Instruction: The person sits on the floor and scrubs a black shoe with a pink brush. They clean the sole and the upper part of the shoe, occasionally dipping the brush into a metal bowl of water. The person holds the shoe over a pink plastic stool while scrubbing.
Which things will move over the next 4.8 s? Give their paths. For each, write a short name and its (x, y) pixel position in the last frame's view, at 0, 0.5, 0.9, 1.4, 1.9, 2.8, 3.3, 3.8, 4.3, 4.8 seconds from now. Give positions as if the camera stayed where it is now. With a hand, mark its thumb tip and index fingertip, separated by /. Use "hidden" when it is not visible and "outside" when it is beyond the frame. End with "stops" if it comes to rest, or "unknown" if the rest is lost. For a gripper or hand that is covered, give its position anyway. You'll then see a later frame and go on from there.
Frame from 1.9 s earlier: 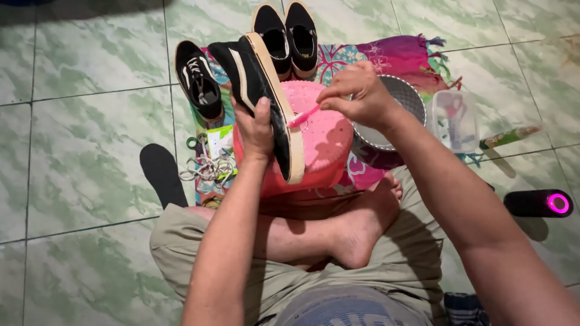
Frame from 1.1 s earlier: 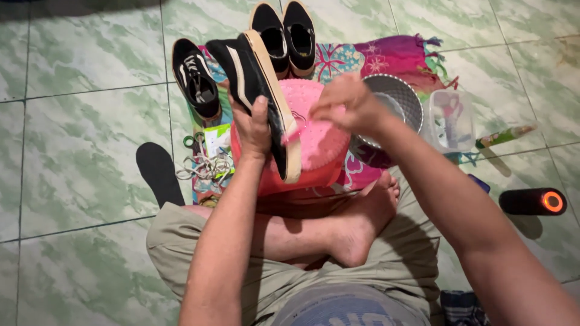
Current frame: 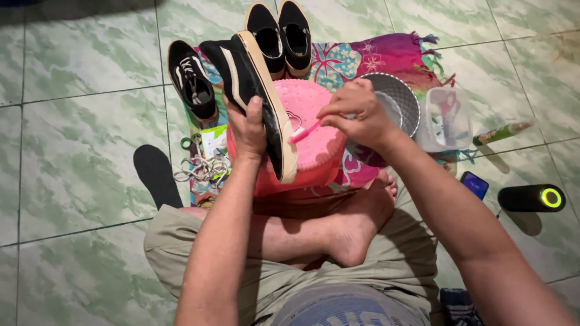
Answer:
black sneaker with white stripe: (251, 100) (251, 99) (252, 99) (251, 101) (251, 101) (247, 97) (238, 93) (253, 119) (267, 121) (270, 125)
pink toothbrush: (316, 126) (309, 167) (308, 165) (308, 151) (306, 121) (308, 177) (326, 204) (347, 185) (354, 164) (351, 152)
left hand: (257, 100)/(232, 77) (257, 100)/(233, 77) (257, 98)/(232, 76) (256, 99)/(230, 74) (258, 99)/(229, 75) (251, 102)/(225, 84) (242, 83)/(206, 88) (268, 117)/(204, 109) (274, 170)/(303, 111) (297, 160)/(298, 108)
right hand: (320, 124)/(322, 118) (312, 155)/(314, 152) (310, 152)/(319, 156) (314, 144)/(315, 143) (309, 121)/(311, 114) (312, 174)/(315, 168) (332, 210)/(329, 200) (347, 205)/(349, 179) (352, 180)/(355, 158) (350, 173)/(352, 155)

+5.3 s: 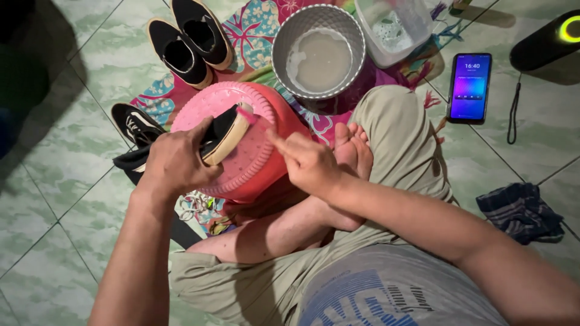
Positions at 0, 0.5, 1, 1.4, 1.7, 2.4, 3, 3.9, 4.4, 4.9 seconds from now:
black sneaker with white stripe: (186, 152) (178, 150) (176, 150) (175, 150) (175, 148) (175, 148) (177, 148) (176, 149) (179, 150) (182, 151)
pink toothbrush: (267, 131) (242, 144) (241, 129) (221, 152) (226, 158) (226, 168) (230, 132) (244, 126) (255, 118) (250, 130)
left hand: (220, 169)/(209, 119) (211, 159)/(208, 122) (210, 157)/(208, 135) (207, 152)/(202, 142) (206, 153)/(204, 144) (203, 150)/(205, 141) (206, 152)/(206, 137) (209, 157)/(208, 142) (212, 157)/(212, 130) (216, 160)/(215, 125)
right hand: (285, 147)/(269, 139) (273, 155)/(246, 150) (270, 145)/(242, 142) (252, 169)/(230, 162) (237, 177)/(232, 171) (239, 188)/(234, 189) (242, 153)/(233, 152) (264, 150)/(245, 138) (273, 138)/(254, 120) (270, 153)/(248, 134)

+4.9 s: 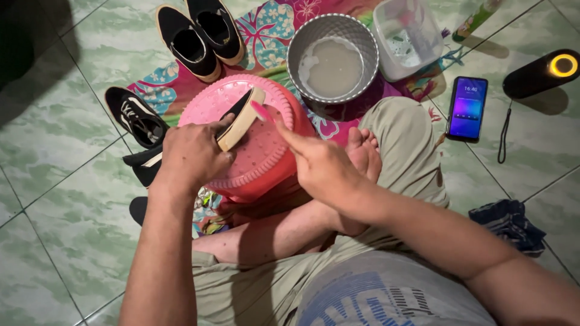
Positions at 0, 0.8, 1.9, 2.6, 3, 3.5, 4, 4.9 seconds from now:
pink toothbrush: (276, 124) (271, 117) (283, 106) (262, 128) (261, 130) (248, 118) (240, 151) (242, 141)
left hand: (229, 153)/(230, 117) (228, 152)/(232, 118) (227, 156)/(230, 122) (228, 156)/(231, 122) (228, 154)/(231, 134) (226, 150)/(228, 137) (225, 147)/(225, 138) (228, 150)/(223, 135)
right hand: (294, 149)/(274, 127) (293, 144)/(266, 117) (295, 116)/(282, 101) (290, 153)/(263, 130) (290, 155)/(263, 137) (279, 145)/(250, 125) (274, 175)/(237, 152) (272, 167)/(239, 142)

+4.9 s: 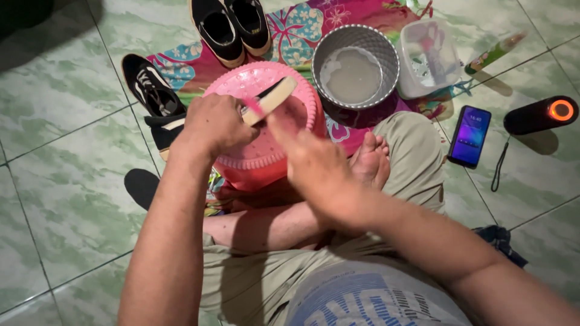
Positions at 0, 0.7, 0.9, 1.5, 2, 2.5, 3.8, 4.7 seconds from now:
pink toothbrush: (271, 121) (272, 129) (304, 93) (309, 112) (316, 98) (315, 95) (281, 100) (283, 104)
right hand: (294, 152)/(268, 121) (300, 162)/(271, 131) (316, 118)/(300, 92) (321, 136)/(307, 113) (321, 112)/(311, 93) (322, 110)/(313, 93) (303, 134)/(280, 103) (304, 134)/(283, 109)

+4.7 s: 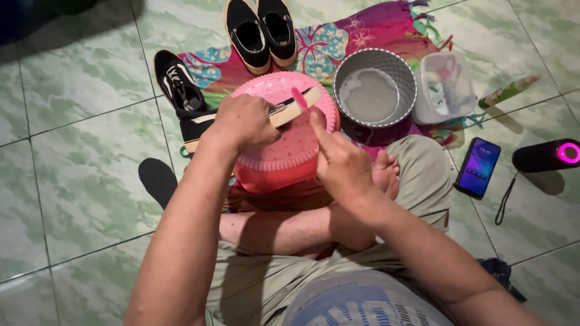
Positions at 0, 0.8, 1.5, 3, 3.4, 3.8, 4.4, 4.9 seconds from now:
pink toothbrush: (309, 112) (312, 113) (309, 114) (335, 103) (338, 104) (325, 113) (328, 100) (311, 116)
right hand: (325, 143)/(309, 117) (325, 146)/(308, 115) (324, 145)/(308, 116) (342, 123)/(333, 99) (343, 119)/(334, 98) (332, 140)/(324, 113) (337, 130)/(328, 104) (326, 144)/(312, 118)

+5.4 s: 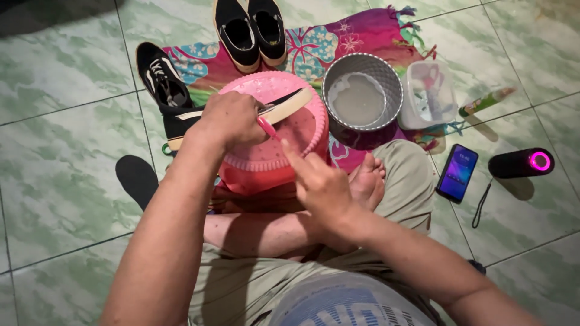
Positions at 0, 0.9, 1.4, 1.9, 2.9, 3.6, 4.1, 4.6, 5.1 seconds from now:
pink toothbrush: (282, 141) (318, 103) (326, 102) (329, 106) (324, 96) (308, 128) (294, 128) (306, 119) (323, 103)
right hand: (301, 171)/(282, 147) (327, 134)/(319, 108) (334, 118)/(324, 99) (337, 122)/(329, 103) (333, 119)/(320, 96) (323, 160)/(308, 136) (311, 159)/(293, 130) (316, 148)/(302, 111) (327, 119)/(317, 94)

